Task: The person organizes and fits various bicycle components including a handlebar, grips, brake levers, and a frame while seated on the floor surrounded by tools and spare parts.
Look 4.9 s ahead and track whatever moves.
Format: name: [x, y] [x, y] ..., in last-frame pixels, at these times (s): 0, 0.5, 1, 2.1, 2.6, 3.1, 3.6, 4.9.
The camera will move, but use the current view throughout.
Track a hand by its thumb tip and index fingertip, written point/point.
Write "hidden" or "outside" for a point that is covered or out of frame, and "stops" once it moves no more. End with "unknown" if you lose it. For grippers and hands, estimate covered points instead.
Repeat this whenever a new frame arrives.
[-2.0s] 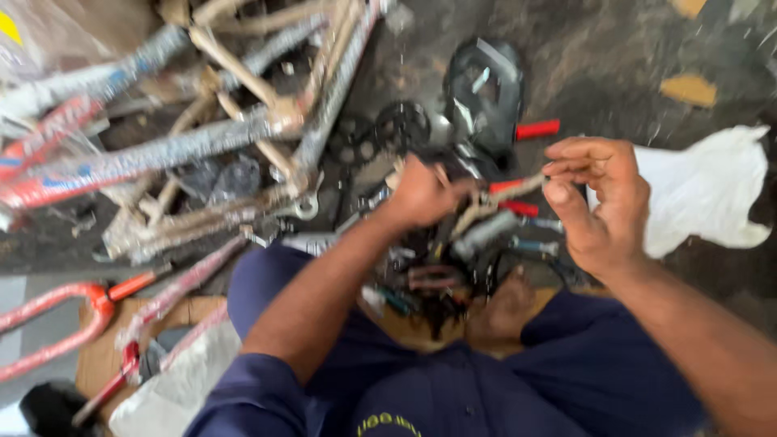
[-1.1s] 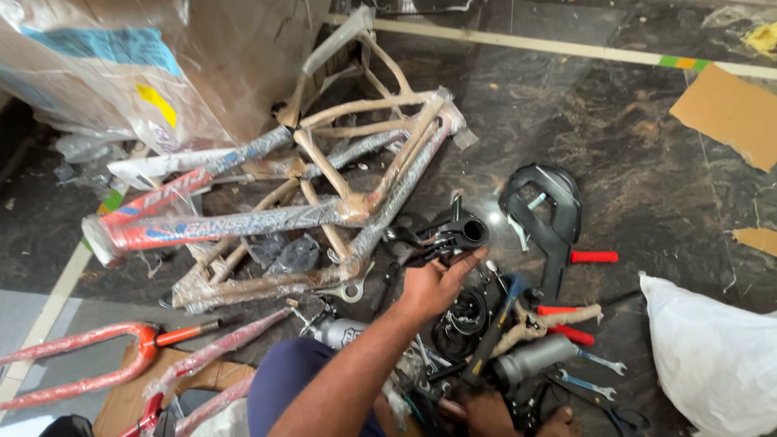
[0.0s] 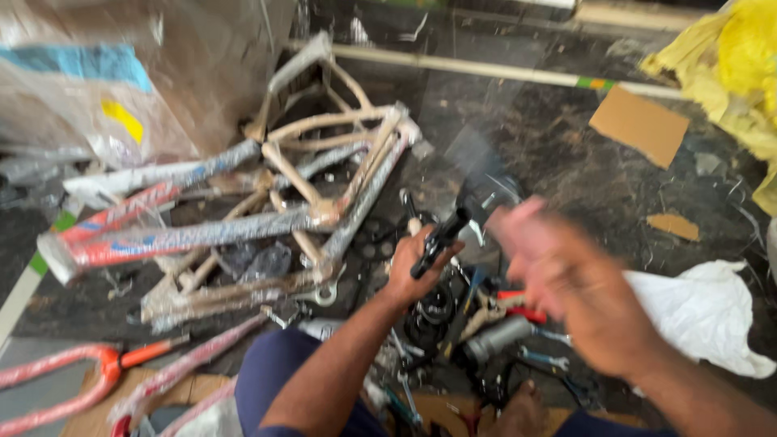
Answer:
paper-wrapped handlebar with stem: [425, 257] [424, 261] [424, 267] [425, 240] [432, 244] [429, 261] [423, 273] [416, 252]
pink-handled pliers: [504, 212] [497, 239] [447, 395] [452, 399] stops
red handlebar grip: [510, 295] [510, 295] [510, 295] [513, 303] [527, 207] [545, 207] [481, 203] [463, 217]
left hand: [459, 249]/[443, 247] [443, 273]/[439, 261] [420, 254]/[435, 244] [441, 230]/[434, 246] [459, 238]/[447, 245] [477, 259]/[466, 261] [484, 267]/[476, 255] [439, 250]/[458, 221]
right hand: [532, 262]/[510, 232] [521, 274]/[505, 236] [444, 408]/[447, 400] [521, 315]/[517, 303] [547, 220]/[547, 185] [638, 173]/[599, 172] [539, 164]/[516, 174] [480, 143]/[445, 103]

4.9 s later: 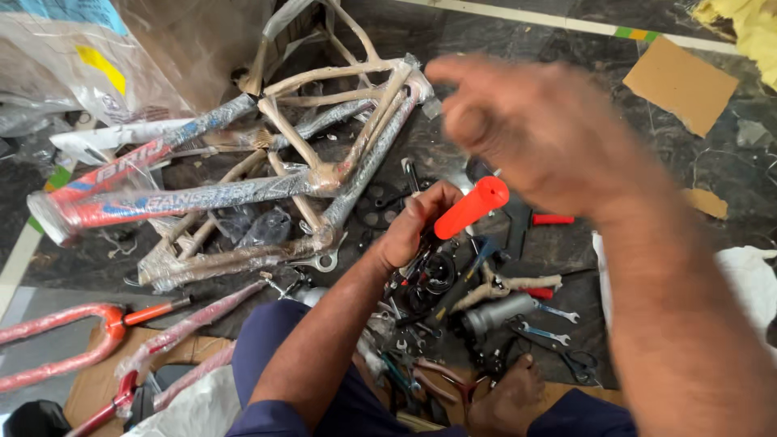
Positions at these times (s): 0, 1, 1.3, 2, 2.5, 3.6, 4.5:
paper-wrapped handlebar with stem: [419, 240] [456, 237] [458, 216] [435, 220] [438, 236] [445, 246] [461, 222]
pink-handled pliers: [442, 379] [442, 379] [440, 384] [461, 316] [471, 244] [523, 180] [476, 312]
red handlebar grip: [470, 209] [472, 202] [467, 185] [455, 173] [469, 184] [472, 193] [466, 157]
left hand: [444, 240]/[463, 208] [434, 211]/[453, 230] [420, 199]/[442, 231] [407, 182]/[438, 220] [408, 187]/[450, 211] [417, 190]/[454, 222] [450, 229]/[433, 174]
right hand: [493, 139]/[454, 86] [508, 235]/[507, 230] [422, 405]/[427, 378] [458, 349]/[459, 338] [473, 262]/[491, 262] [544, 197]/[521, 158] [469, 325]/[472, 300]

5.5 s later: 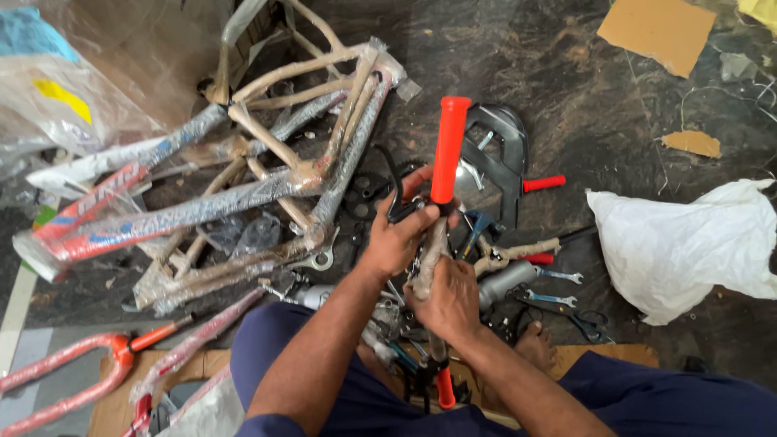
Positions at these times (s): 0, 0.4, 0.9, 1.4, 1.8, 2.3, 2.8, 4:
paper-wrapped handlebar with stem: [429, 277] [508, 243] [605, 251] [603, 262] [580, 255] stops
paper-wrapped handlebar with stem: [495, 259] [495, 259] [495, 259] [495, 259] [494, 263] [461, 225] [415, 215] [413, 223]
red handlebar grip: [448, 151] [544, 123] [583, 193] [553, 224] [539, 209] stops
blue and black claw hammer: [471, 240] [471, 240] [460, 254] [466, 224] [474, 199] stops
black brake lever: hidden hidden [499, 328] [499, 328] [499, 328] [499, 328] hidden [489, 340]
black brake lever: [404, 206] [508, 185] [567, 225] [552, 241] [536, 234] stops
left hand: [431, 212]/[437, 165] [438, 217]/[420, 165] [429, 315]/[420, 296] [416, 281]/[411, 263] [444, 312]/[440, 298] [404, 267]/[397, 265] [401, 195]/[388, 178] [413, 203]/[405, 202]
right hand: [407, 290]/[431, 264] [477, 268]/[502, 241] [589, 295]/[611, 271] [580, 287]/[594, 271] [533, 300]/[543, 279] [523, 257]/[543, 234] [407, 233]/[416, 209] [489, 339]/[490, 335]

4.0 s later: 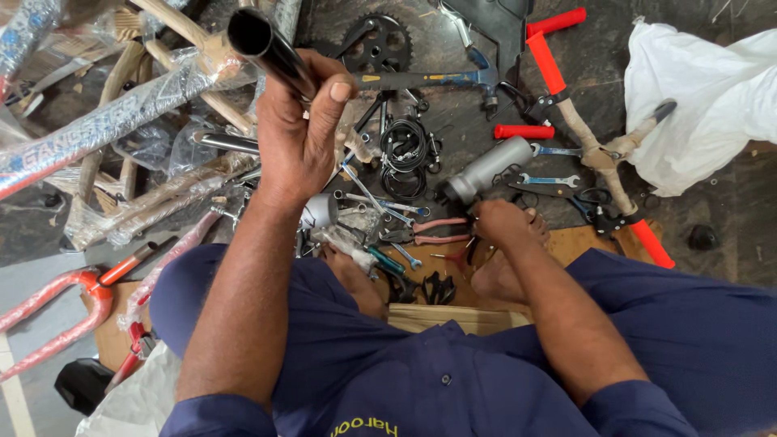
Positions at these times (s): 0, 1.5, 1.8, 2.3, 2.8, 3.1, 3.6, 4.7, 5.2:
paper-wrapped handlebar with stem: [325, 140] [351, 167] [388, 165] [395, 177] [387, 178] [388, 194] [334, 172] [309, 171] [308, 184]
pink-handled pliers: [447, 229] [447, 229] [447, 229] [447, 229] [447, 229] [447, 229] [447, 229] [478, 204] [394, 224]
black brake lever: [480, 225] [646, 204] [750, 198] [709, 167] [633, 157] [596, 167] [417, 27] [391, 22] [381, 46]
left hand: [348, 85]/[340, 83] [474, 118]/[441, 114] [536, 164]/[509, 146] [535, 206]/[517, 179] [524, 210]/[518, 184] [521, 212]/[522, 184] [437, 154]/[434, 131] [406, 111]/[401, 107] [407, 123]/[402, 113]
right hand: [479, 223]/[480, 217] [592, 199]/[590, 152] [738, 170]/[669, 149] [698, 127]/[615, 143] [603, 120]/[569, 159] [568, 128]/[558, 164] [466, 192]/[472, 171] [483, 267]/[467, 229] [487, 249]/[462, 244]

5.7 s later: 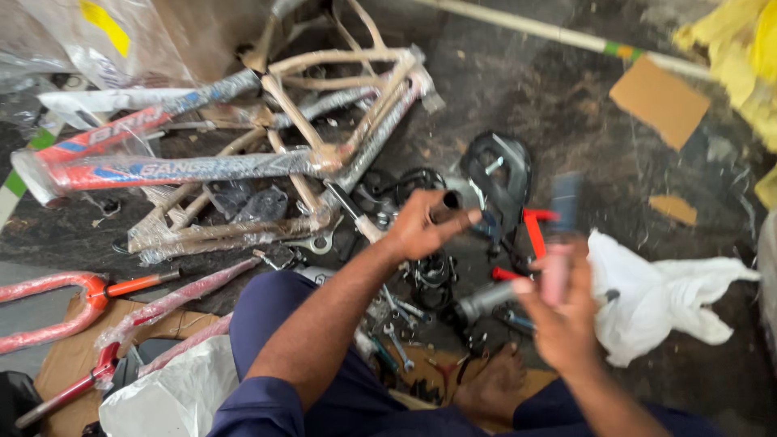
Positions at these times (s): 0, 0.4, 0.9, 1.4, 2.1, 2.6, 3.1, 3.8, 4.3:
paper-wrapped handlebar with stem: [395, 240] [391, 225] [395, 223] [423, 181] [461, 212] [474, 253] [458, 269] [448, 265] [429, 247]
pink-handled pliers: [560, 243] [403, 361] [429, 358] stops
black brake lever: hidden hidden hidden [361, 243] [537, 252] [707, 307] [655, 317] [600, 277] [521, 194]
left hand: [474, 221]/[456, 225] [461, 203]/[436, 212] [445, 208]/[421, 217] [433, 205]/[405, 214] [500, 224]/[477, 217] [529, 295]/[520, 275] [535, 320]/[532, 297] [526, 307]/[523, 289] [501, 254]/[496, 244]
right hand: [518, 291]/[556, 252] [398, 377]/[410, 339] [420, 301]/[425, 284] [374, 254]/[362, 240] [537, 251]/[528, 244] [700, 322]/[670, 315] [640, 302]/[607, 313] [559, 269]/[551, 281] [567, 245]/[540, 248]

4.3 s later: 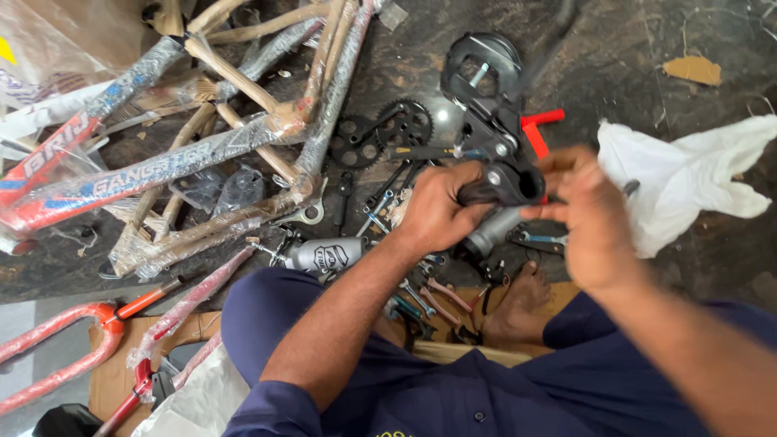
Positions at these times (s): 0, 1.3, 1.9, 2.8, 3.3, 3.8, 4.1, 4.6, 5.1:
paper-wrapped handlebar with stem: [407, 210] [399, 189] [387, 184] [396, 175] [396, 182] [384, 170] [416, 165] [432, 166] [419, 147]
pink-handled pliers: [442, 300] [685, 94] [536, 131] [595, 50] outside [548, 158] [445, 278] [454, 270] [454, 270]
red handlebar grip: [532, 193] [532, 193] [532, 193] [532, 193] [532, 193] [532, 193] [532, 193] [527, 195] [534, 131]
black brake lever: [504, 121] [487, 75] [486, 78] [480, 97] [488, 114] hidden hidden hidden hidden
left hand: [491, 200]/[483, 189] [477, 153]/[471, 159] [477, 152]/[452, 171] [455, 164]/[441, 147] [457, 163]/[441, 150] [459, 171]/[430, 104] [376, 94]/[384, 99] [341, 121]/[353, 144] [459, 157]/[441, 138]
right hand: [566, 183]/[536, 186] [605, 149]/[584, 128] [554, 177]/[535, 87] [589, 122]/[549, 88] [708, 104]/[631, 70] [540, 200]/[514, 177] [430, 286]/[438, 282] [503, 207]/[510, 199] [540, 137]/[539, 128]

